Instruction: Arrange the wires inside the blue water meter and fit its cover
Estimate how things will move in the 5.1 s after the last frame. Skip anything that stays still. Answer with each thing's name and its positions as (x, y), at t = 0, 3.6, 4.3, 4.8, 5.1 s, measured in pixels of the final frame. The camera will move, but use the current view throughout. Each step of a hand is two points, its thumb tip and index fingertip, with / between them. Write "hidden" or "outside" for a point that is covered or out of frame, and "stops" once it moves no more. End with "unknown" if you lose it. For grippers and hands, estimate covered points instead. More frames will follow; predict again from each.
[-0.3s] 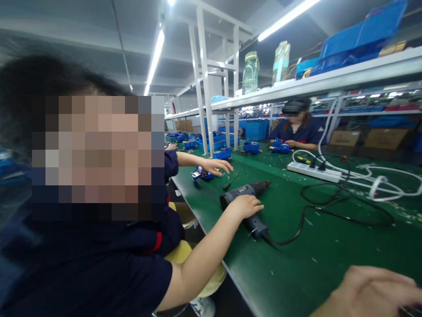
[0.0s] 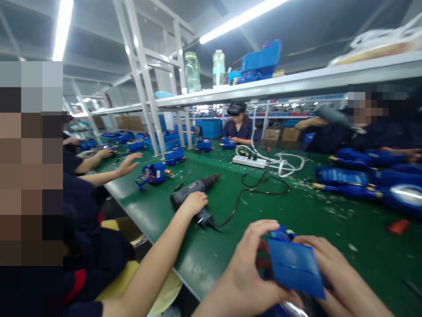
blue plastic meter cover: (295, 267) hidden (270, 233) (270, 234) (265, 228)

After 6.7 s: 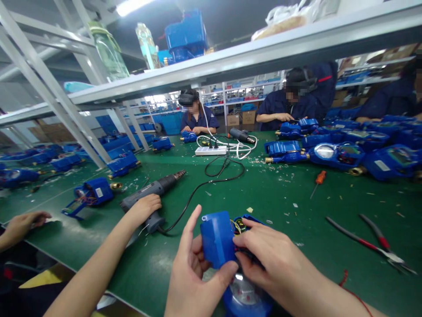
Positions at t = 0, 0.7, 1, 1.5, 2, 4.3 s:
blue plastic meter cover: (218, 240) (211, 250) (205, 248) (207, 239) (212, 235) (206, 258)
left hand: (238, 255)/(199, 212) (233, 269)/(194, 224) (225, 266)/(197, 222) (219, 256)/(202, 213) (219, 258)/(209, 213) (222, 262)/(185, 242)
right hand: (245, 245)/(236, 252) (244, 249)/(242, 260) (253, 251)/(243, 258) (233, 234)/(231, 242) (239, 233)/(233, 244) (239, 250)/(241, 261)

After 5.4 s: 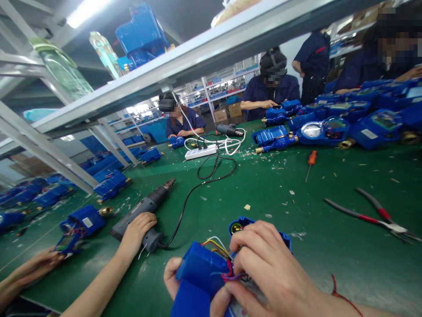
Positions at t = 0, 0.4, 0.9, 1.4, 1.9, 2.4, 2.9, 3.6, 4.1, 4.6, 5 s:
blue plastic meter cover: hidden hidden hidden (218, 281) (213, 260) (210, 252) (205, 243) (203, 233) (212, 218) (246, 220) (278, 219)
right hand: (233, 265)/(241, 276) (234, 260)/(233, 267) (248, 264)/(242, 276) (242, 257)/(245, 277) (240, 257)/(247, 277) (237, 253)/(247, 271) (242, 235)/(249, 249) (242, 218)/(246, 237) (243, 218)/(243, 230) (246, 220)/(239, 176) (268, 211)/(262, 191)

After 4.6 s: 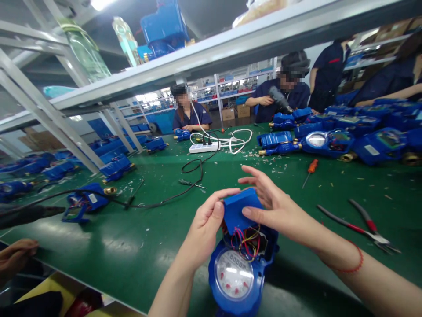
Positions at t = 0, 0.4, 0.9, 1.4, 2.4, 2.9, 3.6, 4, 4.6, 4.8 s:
blue plastic meter cover: (241, 210) (270, 212) (270, 218) (264, 202) (264, 204) (267, 211) (265, 252) (262, 237) (198, 251) (189, 247)
left hand: (224, 200)/(234, 194) (247, 220)/(239, 217) (251, 227)/(254, 229) (245, 223)/(248, 232) (239, 214)/(246, 216) (238, 221)/(245, 223) (241, 225)/(248, 246) (236, 227)/(242, 246) (213, 289)/(198, 213) (196, 286)/(195, 219)
right hand: (242, 208)/(240, 171) (263, 203)/(259, 187) (265, 207)/(266, 205) (258, 195)/(262, 196) (259, 198)/(255, 199) (263, 209)/(268, 201) (260, 248)/(265, 253) (259, 229)/(261, 224) (190, 241)/(159, 239) (214, 231)/(199, 207)

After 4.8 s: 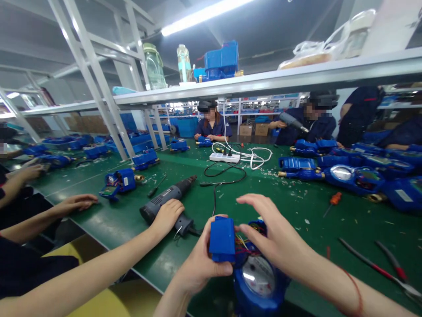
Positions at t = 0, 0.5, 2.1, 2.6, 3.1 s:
blue water meter with wires: (259, 269) (256, 261) (262, 260) stops
left hand: (234, 270)/(224, 218) (227, 260)/(208, 222) unknown
right hand: (247, 231)/(237, 208) (249, 290)/(238, 259) outside outside outside

